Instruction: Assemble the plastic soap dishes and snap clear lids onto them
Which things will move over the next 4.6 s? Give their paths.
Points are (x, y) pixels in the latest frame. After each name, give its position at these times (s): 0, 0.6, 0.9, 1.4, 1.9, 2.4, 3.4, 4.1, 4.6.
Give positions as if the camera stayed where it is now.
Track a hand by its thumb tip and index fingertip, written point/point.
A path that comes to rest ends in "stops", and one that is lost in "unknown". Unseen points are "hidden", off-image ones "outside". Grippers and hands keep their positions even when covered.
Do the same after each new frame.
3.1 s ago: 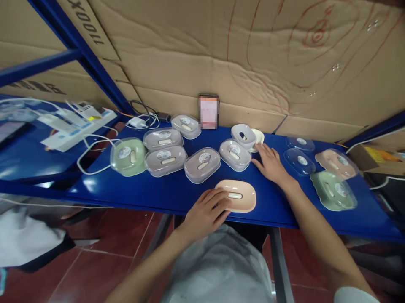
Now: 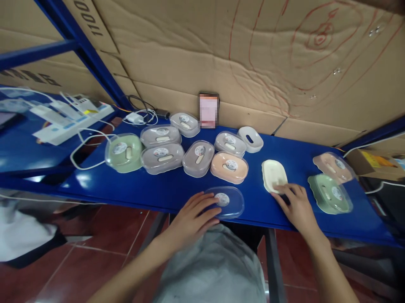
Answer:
clear lid with sticker: (224, 202) (239, 199) (249, 200) (250, 200) (258, 200) (282, 168) (289, 173) stops
cream drip tray: (275, 177) (251, 203) (252, 204) (250, 203) (252, 202) (237, 205) (231, 213) (235, 218) (230, 205)
lilac soap dish: (250, 139) (250, 139) (250, 139) (250, 139) (250, 139) (250, 139) (246, 203) (237, 205) (231, 196)
left hand: (216, 219)/(220, 212) (232, 220)/(235, 212) (241, 217)/(243, 210) (243, 214)/(255, 204) (243, 214)/(254, 195) (226, 218)/(228, 216) (223, 224)/(227, 208) (222, 219)/(226, 218) (221, 213)/(224, 209)
right hand: (274, 195)/(274, 187) (257, 225)/(263, 217) (264, 223)/(272, 199) (258, 220)/(261, 202) (265, 218)/(266, 198) (263, 163)/(266, 148) (253, 226)/(250, 216) (240, 228)/(234, 216) (239, 218)/(233, 207)

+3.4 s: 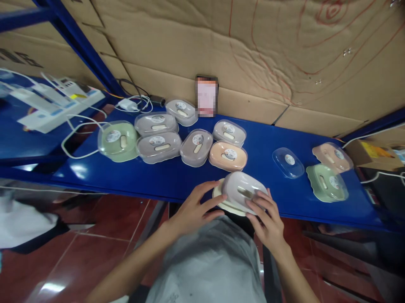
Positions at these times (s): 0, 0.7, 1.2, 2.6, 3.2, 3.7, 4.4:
clear lid with sticker: (289, 162) (289, 162) (289, 162) (227, 188) (223, 185) (221, 185) (225, 185)
lilac soap dish: (245, 191) (235, 194) (229, 185) (226, 191) (223, 188) (221, 187) (225, 188)
left hand: (222, 212)/(226, 197) (221, 208)/(224, 206) (220, 202)/(222, 198) (216, 205)/(220, 191) (213, 205)/(219, 194) (213, 205)/(217, 190) (217, 203)/(221, 192)
right hand: (251, 213)/(249, 204) (239, 216)/(232, 205) (237, 206)/(231, 196) (233, 206)/(225, 196) (237, 206)/(229, 192) (235, 205)/(226, 191) (238, 204)/(236, 189)

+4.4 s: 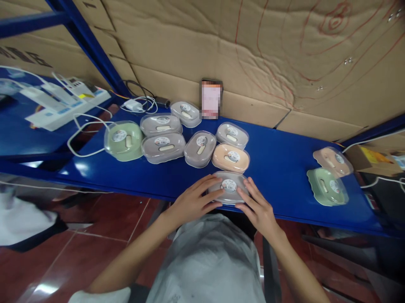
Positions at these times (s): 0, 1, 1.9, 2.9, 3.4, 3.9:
peach soap dish: (231, 158) (231, 158) (235, 158) (235, 155) (251, 154) (252, 154)
clear lid with sticker: (232, 156) (232, 156) (235, 154) (241, 145) stops
clear lid with sticker: (228, 186) (228, 186) (228, 186) (228, 186) (231, 170) (232, 165)
lilac soap dish: (228, 189) (228, 188) (228, 188) (228, 188) (229, 175) (228, 171)
lilac soap dish: (232, 136) (232, 136) (232, 136) (232, 136) (232, 136) (235, 128)
green soap dish: (327, 187) (266, 161) (285, 149) (299, 161) stops
cream drip tray: hidden hidden (259, 152) (277, 146) stops
clear lid with sticker: hidden (271, 149) (288, 135) stops
left hand: (220, 204)/(224, 192) (216, 169)/(221, 153) (235, 158)/(237, 155) (228, 161)/(234, 161) (241, 189)/(241, 182) (241, 184)/(241, 180)
right hand: (240, 205)/(239, 190) (272, 154)/(271, 143) (263, 158)/(260, 153) (242, 168)/(233, 160) (264, 160)/(257, 153) (242, 131)/(240, 120)

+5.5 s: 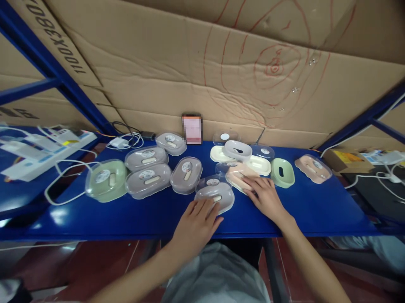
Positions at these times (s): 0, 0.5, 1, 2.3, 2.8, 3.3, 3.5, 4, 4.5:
peach soap dish: (242, 177) (260, 190) stops
lilac soap dish: (215, 199) (224, 193) (224, 189) (220, 187) stops
lilac soap dish: (187, 175) (187, 175) (190, 172) (197, 172) stops
lilac soap dish: (149, 181) (149, 181) (149, 181) (149, 181) (149, 181) (149, 181) (149, 181) (156, 181) (200, 161)
peach soap dish: (313, 168) (313, 168) (313, 168) hidden (283, 159) (283, 158) (276, 151) (261, 151) (261, 151)
clear lid with sticker: hidden hidden (191, 169) (191, 152) stops
left hand: (220, 215)/(220, 205) (224, 206)/(228, 204) (194, 180)/(191, 169) (194, 179)/(198, 170) (195, 189)/(199, 181) (195, 192)/(199, 189) (190, 192)/(196, 187) (160, 187)/(157, 173) (196, 173)/(195, 156)
right hand: (246, 189)/(242, 178) (247, 202)/(242, 191) (237, 206)/(233, 201) unknown

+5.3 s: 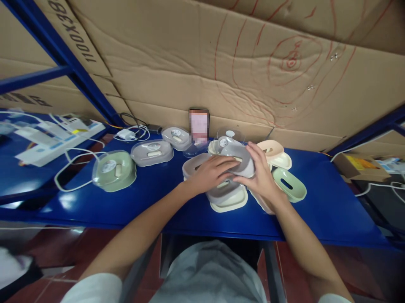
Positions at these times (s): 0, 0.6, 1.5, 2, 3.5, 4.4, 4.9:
lilac soap dish: (237, 159) (247, 149) (256, 143) hidden hidden hidden hidden
lilac soap dish: (152, 153) (152, 153) (161, 159) (241, 149) (259, 140) (271, 142) (271, 142)
lilac soap dish: (177, 138) (177, 138) (177, 138) (177, 138) (177, 138) (171, 157) (228, 151)
cream drip tray: hidden (244, 164) (287, 181) stops
left hand: (234, 175)/(240, 165) (200, 150)/(207, 142) (169, 162)/(162, 147) (244, 137)/(246, 139) (238, 141)/(238, 122) (177, 164)/(176, 148) (216, 153)/(212, 140)
right hand: (233, 179)/(245, 146) (263, 153)/(265, 142) (257, 153)/(264, 137) (252, 158)/(252, 142) (259, 150)/(259, 145) (283, 199)/(280, 192) (213, 176)/(231, 144)

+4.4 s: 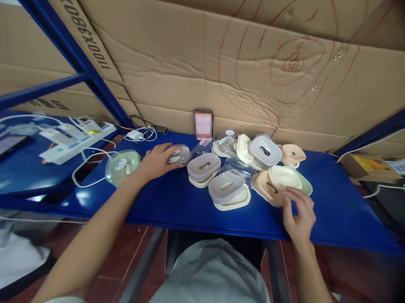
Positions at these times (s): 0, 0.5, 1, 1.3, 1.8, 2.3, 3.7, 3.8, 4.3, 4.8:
lilac soap dish: (177, 156) (230, 150) (249, 147) (254, 147) (253, 144) (253, 144) (253, 144) (253, 144) (253, 144) hidden
green soap dish: (123, 167) (123, 167) (123, 167) (123, 167) (123, 167) (152, 175) (227, 141) (230, 141) (236, 136) (237, 137)
cream drip tray: hidden (236, 160) (282, 141) (285, 141) (273, 158) stops
left hand: (182, 163)/(181, 148) (219, 152)/(216, 139) (260, 139)/(255, 123) (254, 141)/(252, 127) (172, 167)/(165, 151) (158, 183)/(149, 172) (217, 144)/(212, 137) (221, 148)/(217, 136) (231, 161)/(233, 145) (225, 155)/(231, 150)
right hand: (285, 198)/(283, 191) (216, 174)/(233, 144) (267, 144)/(277, 134) (279, 143)/(309, 133) (285, 155)/(291, 147) (254, 200)/(251, 191) (232, 145)/(237, 132) (240, 141)/(243, 131) (230, 156)/(243, 137) (237, 151)/(249, 132)

